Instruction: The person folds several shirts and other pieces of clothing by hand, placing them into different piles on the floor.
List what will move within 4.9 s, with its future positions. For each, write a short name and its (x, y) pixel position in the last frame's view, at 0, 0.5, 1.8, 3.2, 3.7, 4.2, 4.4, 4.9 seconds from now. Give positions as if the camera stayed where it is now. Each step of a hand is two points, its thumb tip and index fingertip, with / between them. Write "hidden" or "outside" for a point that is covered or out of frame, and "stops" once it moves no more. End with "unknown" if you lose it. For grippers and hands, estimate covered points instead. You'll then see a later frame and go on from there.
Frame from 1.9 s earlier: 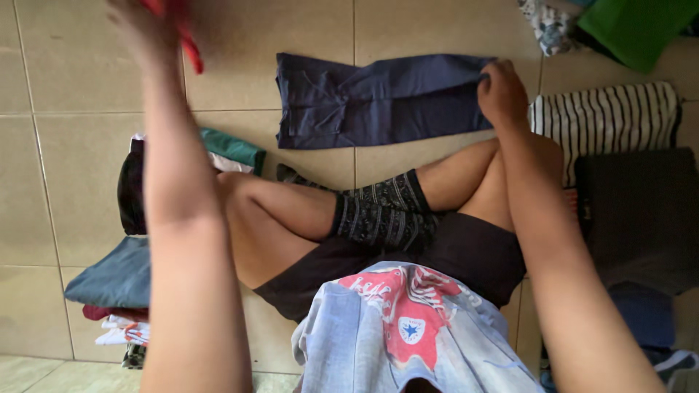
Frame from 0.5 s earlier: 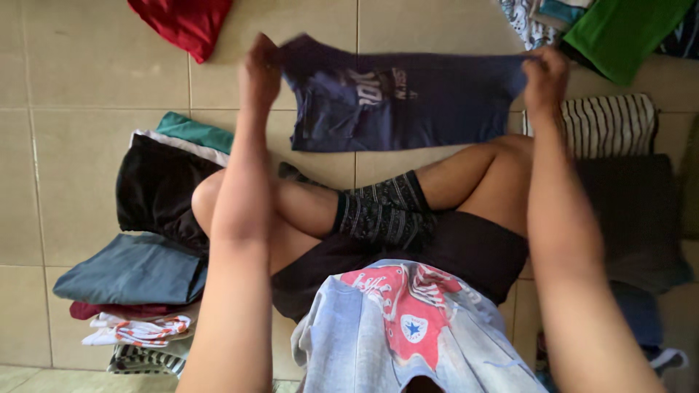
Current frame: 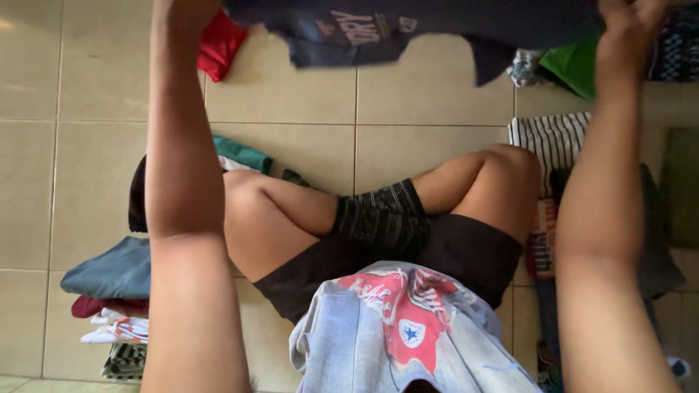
navy Superdry T-shirt: (410, 20) (412, 111) (448, 95) (419, 141) (366, 85) outside (383, 48) (378, 89)
right hand: (611, 9)/outside (454, 84)/(481, 19) (693, 7)/outside (445, 157)/(434, 96) (501, 86)/(522, 64) (538, 30)/(551, 10) (487, 98)/(488, 83) (471, 148)/(465, 146)

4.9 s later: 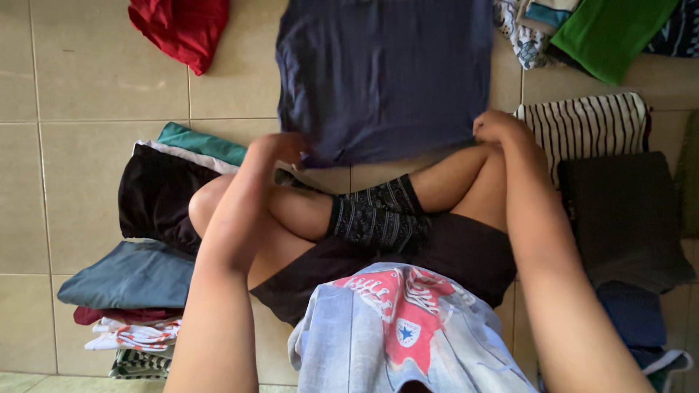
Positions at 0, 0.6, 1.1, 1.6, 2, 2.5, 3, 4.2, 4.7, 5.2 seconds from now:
navy Superdry T-shirt: (382, 79) (385, 62) (389, 62) (386, 65) (384, 71) (383, 78) (383, 75) (384, 79) (384, 78) (379, 78)
left hand: (299, 171)/(310, 155) (303, 88)/(278, 69) (294, 114)/(276, 115) (292, 127)/(281, 110) (286, 123)/(276, 107) (296, 109)/(279, 100) (326, 128)/(306, 84) (297, 109)/(291, 101) (311, 107)/(302, 90) (327, 136)/(300, 104)
right hand: (483, 138)/(477, 136) (480, 95)/(505, 75) (482, 103)/(496, 91) (486, 106)/(499, 103) (485, 115)/(496, 108) (485, 104)/(495, 90) (336, 68)/(338, 53) (334, 113)/(332, 110) (373, 107)/(375, 103) (430, 126)/(450, 103)

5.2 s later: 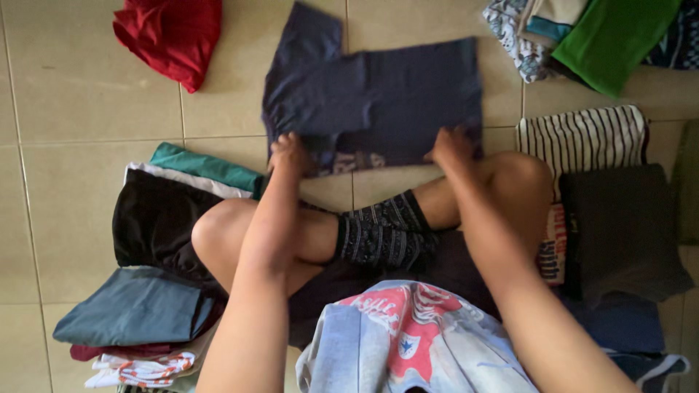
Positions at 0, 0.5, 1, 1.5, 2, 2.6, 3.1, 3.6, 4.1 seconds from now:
navy Superdry T-shirt: (374, 107) (373, 103) (379, 121) (376, 130) (365, 139) (358, 143) (366, 140) (365, 137) (373, 141)
left hand: (320, 168)/(292, 134) (301, 89)/(296, 76) (287, 43)/(275, 34) (260, 101)/(264, 86) (280, 149)/(271, 140) (276, 150)/(275, 140) (278, 136)/(278, 118) (275, 134)/(265, 111) (321, 154)/(321, 144)
right hand: (425, 155)/(445, 132) (447, 68)/(451, 58) (468, 53)/(467, 46) (489, 90)/(488, 85) (466, 136)/(460, 135) (401, 130)/(404, 130) (328, 134)/(331, 128) (324, 139)/(320, 131) (463, 124)/(482, 110)

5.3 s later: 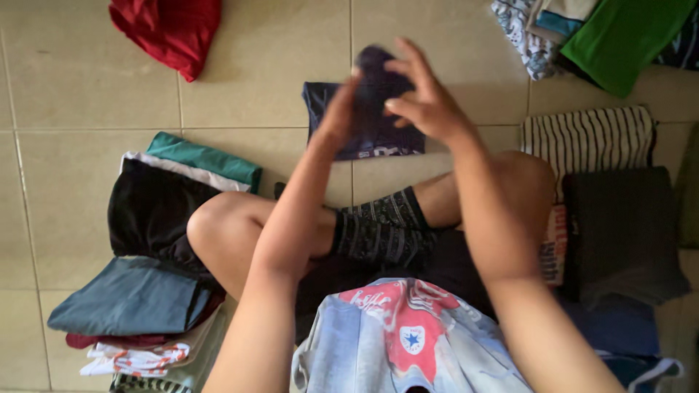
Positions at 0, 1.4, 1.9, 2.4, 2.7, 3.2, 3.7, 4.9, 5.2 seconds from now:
navy Superdry T-shirt: (367, 111) (362, 117) (366, 120) (358, 124) (362, 123) (355, 127) (336, 142) (390, 123) (395, 142)
left hand: (362, 78)/(381, 82) (333, 96)/(327, 74) (332, 97)/(327, 81) (322, 97)/(310, 82) (320, 97)/(308, 89) (305, 113)/(296, 99) (298, 115)/(306, 116) (360, 141)/(361, 110) (363, 152)/(376, 125)
right hand: (394, 104)/(407, 39) (376, 118)/(401, 81) (411, 95)/(413, 88) (376, 124)/(379, 111) (323, 172)/(328, 138) (332, 171)/(332, 160) (364, 157)/(363, 153) (401, 141)/(432, 98) (409, 162)/(425, 120)

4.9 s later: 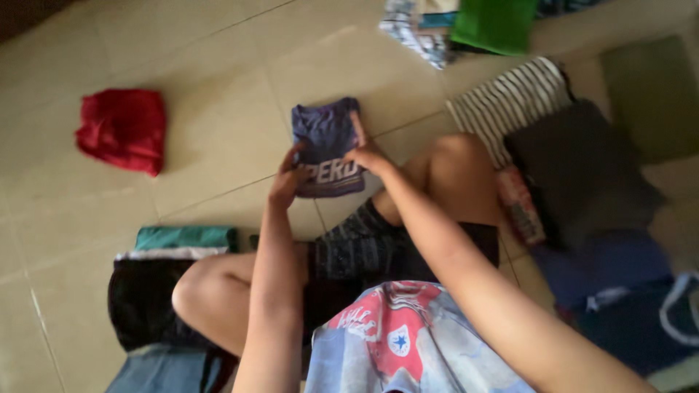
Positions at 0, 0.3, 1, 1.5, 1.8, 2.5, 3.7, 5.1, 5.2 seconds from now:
navy Superdry T-shirt: (328, 147) (338, 162) outside (676, 292) (659, 286) (650, 289) (648, 279) (674, 263) (674, 263)
dark gray folded garment: (579, 175) (579, 175) (579, 175) (579, 175) (579, 175) (582, 182) (600, 166) (581, 176) (581, 176)
left hand: (307, 172)/(300, 146) (308, 180)/(313, 154) (612, 267)/(682, 243) (613, 274)/(659, 257) (585, 263)/(612, 261) (571, 255)/(586, 253) (602, 181)/(599, 176) (520, 163)/(517, 143) (519, 163)/(516, 146)
right hand: (344, 159)/(355, 113) (350, 174)/(353, 133) (677, 314)/outside (636, 303)/(697, 299) (630, 302)/(685, 295) (627, 308)/(683, 302) (626, 304)/(682, 294) (591, 133)/(608, 121) (573, 107)/(581, 94)

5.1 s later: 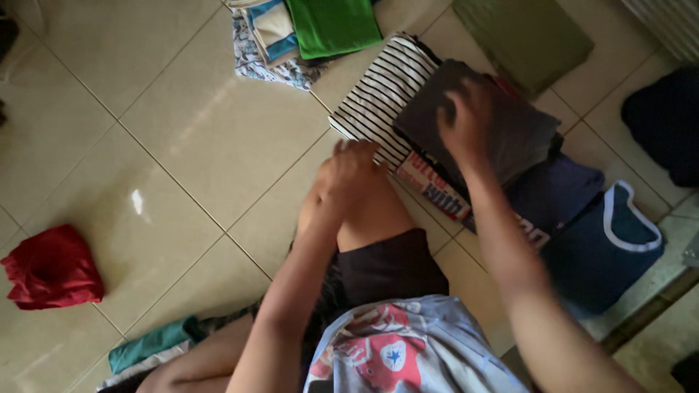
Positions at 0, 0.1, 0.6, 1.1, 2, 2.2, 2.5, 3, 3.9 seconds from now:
bright green folded garment: (333, 24) (333, 24) (339, 4) outside (412, 88) (422, 85) (467, 117) outside (545, 18)
left hand: (386, 164)/(378, 146) (386, 163)/(379, 148) (372, 157)/(363, 147) (367, 152)/(359, 140) (386, 91)/(399, 93) (373, 71)/(395, 64) (381, 63)/(401, 61) (473, 184)/(470, 145) (481, 179)/(478, 140)
right hand: (442, 108)/(449, 92) (417, 91)/(417, 77) (339, 52)/(337, 41) outside (463, 160)/(409, 146) (496, 164)/(454, 145) (542, 153)/(530, 124) outside (573, 56)/(579, 51)

